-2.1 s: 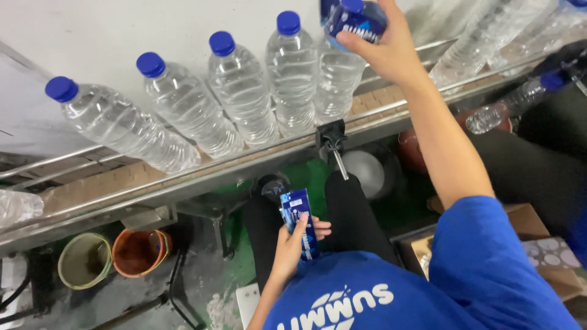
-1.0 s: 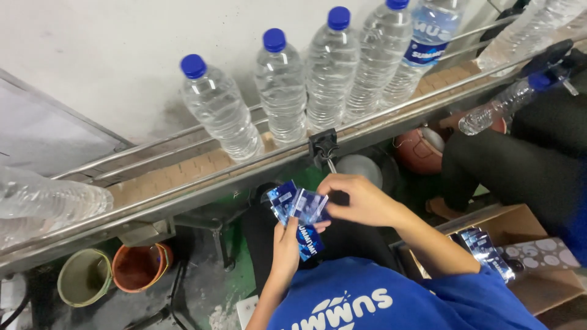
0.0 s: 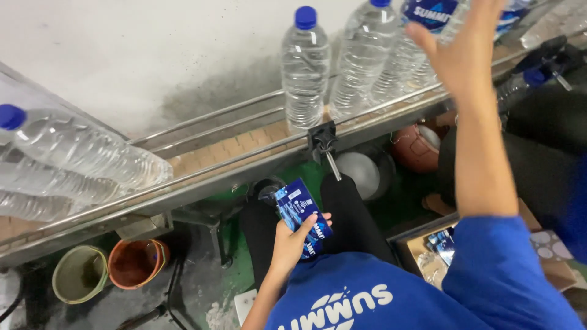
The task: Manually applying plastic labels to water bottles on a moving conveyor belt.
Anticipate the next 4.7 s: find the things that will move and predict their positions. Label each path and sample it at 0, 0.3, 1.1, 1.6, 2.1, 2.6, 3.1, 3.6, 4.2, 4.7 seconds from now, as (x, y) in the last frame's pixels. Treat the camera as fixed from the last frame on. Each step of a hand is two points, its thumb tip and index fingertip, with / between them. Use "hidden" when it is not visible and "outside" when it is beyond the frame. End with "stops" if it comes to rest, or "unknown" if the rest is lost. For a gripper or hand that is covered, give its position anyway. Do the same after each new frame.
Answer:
small stack of blue labels: (303, 216) (299, 216) (303, 223) (308, 221) (298, 214) (304, 221) (305, 221) (304, 221) (309, 221) (300, 230)
blue Summit sleeve label: hidden (301, 196) (382, 89) (431, 25) (477, 11) (477, 11) (477, 11) (477, 11) hidden hidden
blue Summit sleeve label: hidden hidden hidden hidden (296, 196) (249, 92) (291, 65) (348, 70) (430, 43) (430, 43)
left hand: (315, 213)/(324, 214) (318, 204)/(317, 207) (304, 212)/(324, 222) (315, 216)/(326, 218) (311, 209)/(311, 209) (303, 208)/(324, 217) (304, 205)/(318, 214) (303, 205)/(316, 214) (320, 216)/(320, 215) (292, 208)/(312, 213)
right hand: (401, 30)/outside (316, 217)/(306, 177) unknown

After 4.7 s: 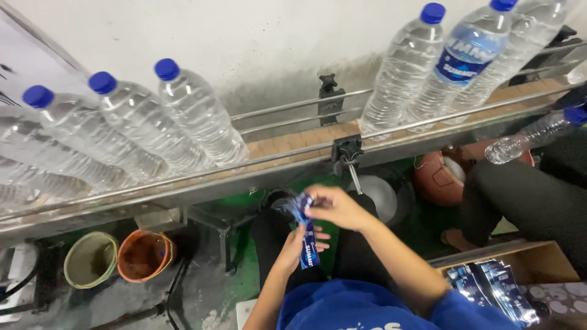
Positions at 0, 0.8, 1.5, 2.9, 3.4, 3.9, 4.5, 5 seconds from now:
small stack of blue labels: (308, 246) (271, 177) (306, 187) hidden hidden hidden hidden hidden
thick stack of blue labels: hidden hidden hidden hidden hidden hidden (489, 293) (494, 278)
blue Summit sleeve label: (301, 207) (259, 76) (330, 90) (471, 52) hidden hidden hidden hidden
left hand: (303, 221)/(322, 230) (278, 174)/(281, 170) (305, 185)/(308, 178) (298, 181)/(297, 159) (295, 186)/(291, 164) (296, 192)/(289, 171) (357, 221)/(363, 206) (405, 238)/(414, 227)
right hand: (306, 214)/(301, 206) (245, 101)/(271, 26) (321, 109)/(335, 65) unknown

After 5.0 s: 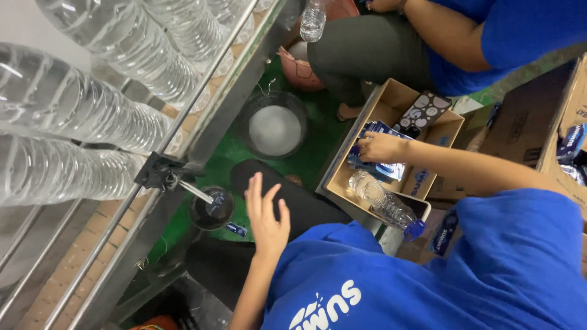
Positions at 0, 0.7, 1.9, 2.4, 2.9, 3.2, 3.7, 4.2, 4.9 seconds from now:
thick stack of blue labels: (374, 147) (266, 190) (215, 178) (218, 171) (211, 221) (192, 241) (189, 265) (211, 267) (202, 268)
blue Summit sleeve label: hidden hidden hidden (193, 86) outside outside hidden hidden hidden
blue Summit sleeve label: hidden hidden hidden hidden hidden (151, 240) outside outside outside
left hand: (281, 200)/(279, 185) (283, 173)/(278, 167) (228, 163)/(219, 159) (214, 152)/(225, 154) (226, 210)/(227, 194) (204, 223)/(203, 216) (177, 254)/(186, 240) (217, 257)/(211, 240) (211, 257)/(211, 246)
right hand: (364, 158)/(368, 159) (278, 187)/(253, 137) unknown

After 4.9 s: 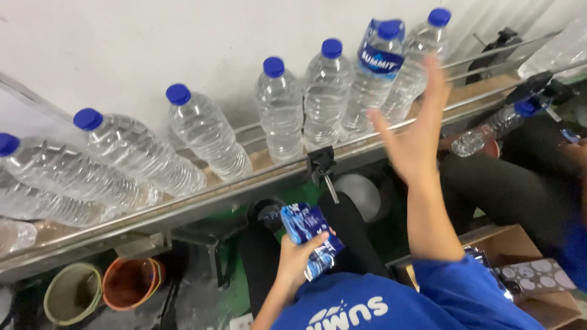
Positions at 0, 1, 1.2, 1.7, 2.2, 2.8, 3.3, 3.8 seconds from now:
thick stack of blue labels: (311, 238) (315, 260) (308, 254) (315, 249) (304, 236) (323, 255) (321, 252) (322, 258)
blue Summit sleeve label: hidden (365, 63) (386, 69) (418, 72) (470, 56) (470, 56) (470, 56) hidden
blue Summit sleeve label: hidden hidden hidden hidden (318, 219) (369, 53) (401, 71) (433, 61)
left hand: (328, 235)/(327, 229) (322, 258)/(330, 245) (319, 250)/(325, 241) (330, 248)/(327, 243) (311, 226)/(317, 226) (335, 248)/(341, 249) (336, 255)/(338, 247) (339, 257)/(340, 253)
right hand: (362, 115)/(413, 72) (351, 69)/(373, 12) (367, 73)/(408, 28) (391, 83)/(450, 37) (327, 232)/(328, 216) (356, 57)/(379, 6) (384, 80)/(419, 46) (416, 75)/(444, 38)

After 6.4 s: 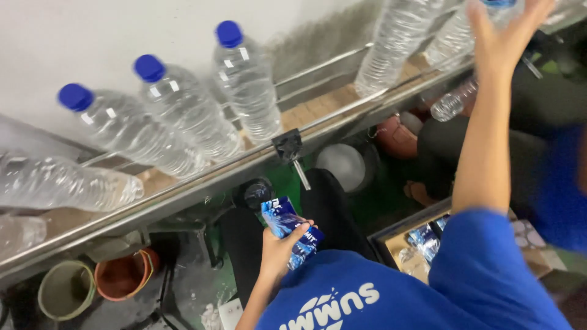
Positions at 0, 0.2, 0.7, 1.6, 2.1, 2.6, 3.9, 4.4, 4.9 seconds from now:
thick stack of blue labels: (291, 231) (292, 220) (292, 219) (294, 232) (298, 233) (296, 226) (291, 233) (279, 224) (294, 238)
blue Summit sleeve label: hidden (293, 209) (309, 178) (380, 19) (428, 19) (456, 3) hidden hidden hidden
blue Summit sleeve label: hidden hidden hidden hidden hidden hidden hidden (292, 217) (336, 13)
left hand: (307, 223)/(306, 220) (315, 214)/(310, 210) (300, 206)/(305, 208) (312, 228)/(311, 219) (315, 235)/(310, 224) (309, 224)/(312, 220) (306, 226)/(308, 221) (290, 208)/(292, 207) (304, 240)/(311, 232)

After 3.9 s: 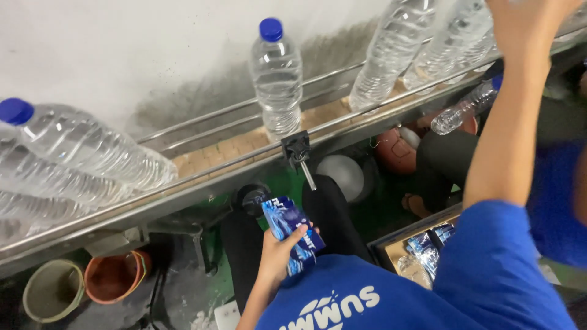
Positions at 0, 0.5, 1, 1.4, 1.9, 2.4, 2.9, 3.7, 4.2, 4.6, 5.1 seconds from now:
thick stack of blue labels: (292, 233) (280, 223) (293, 239) (286, 241) (282, 232) (265, 232) (273, 252) (310, 233) (295, 234) (290, 227) (297, 250)
blue Summit sleeve label: hidden (296, 212) (349, 21) (369, 36) (418, 32) stops
blue Summit sleeve label: hidden hidden hidden hidden hidden (194, 263) (270, 43) (364, 56) (403, 43) (499, 35) (499, 35)
blue Summit sleeve label: hidden hidden hidden hidden hidden hidden hidden hidden hidden (298, 206) outside
left hand: (307, 226)/(309, 221) (292, 207)/(293, 209) (303, 240)/(311, 233) (298, 242)/(304, 230) (296, 230)/(295, 228) (269, 219)/(283, 223) (279, 239)/(292, 243) (325, 227)/(326, 222) (312, 232)/(309, 225) (296, 212)/(300, 207) (308, 250)/(308, 252)
right hand: outside (308, 217)/(313, 209) (350, 33)/outside (359, 43)/outside (392, 65)/(460, 13) (287, 218)/(289, 212) (283, 33)/(283, 7) (329, 77)/(382, 19) (362, 63)/(421, 8) (308, 223)/(309, 202) outside

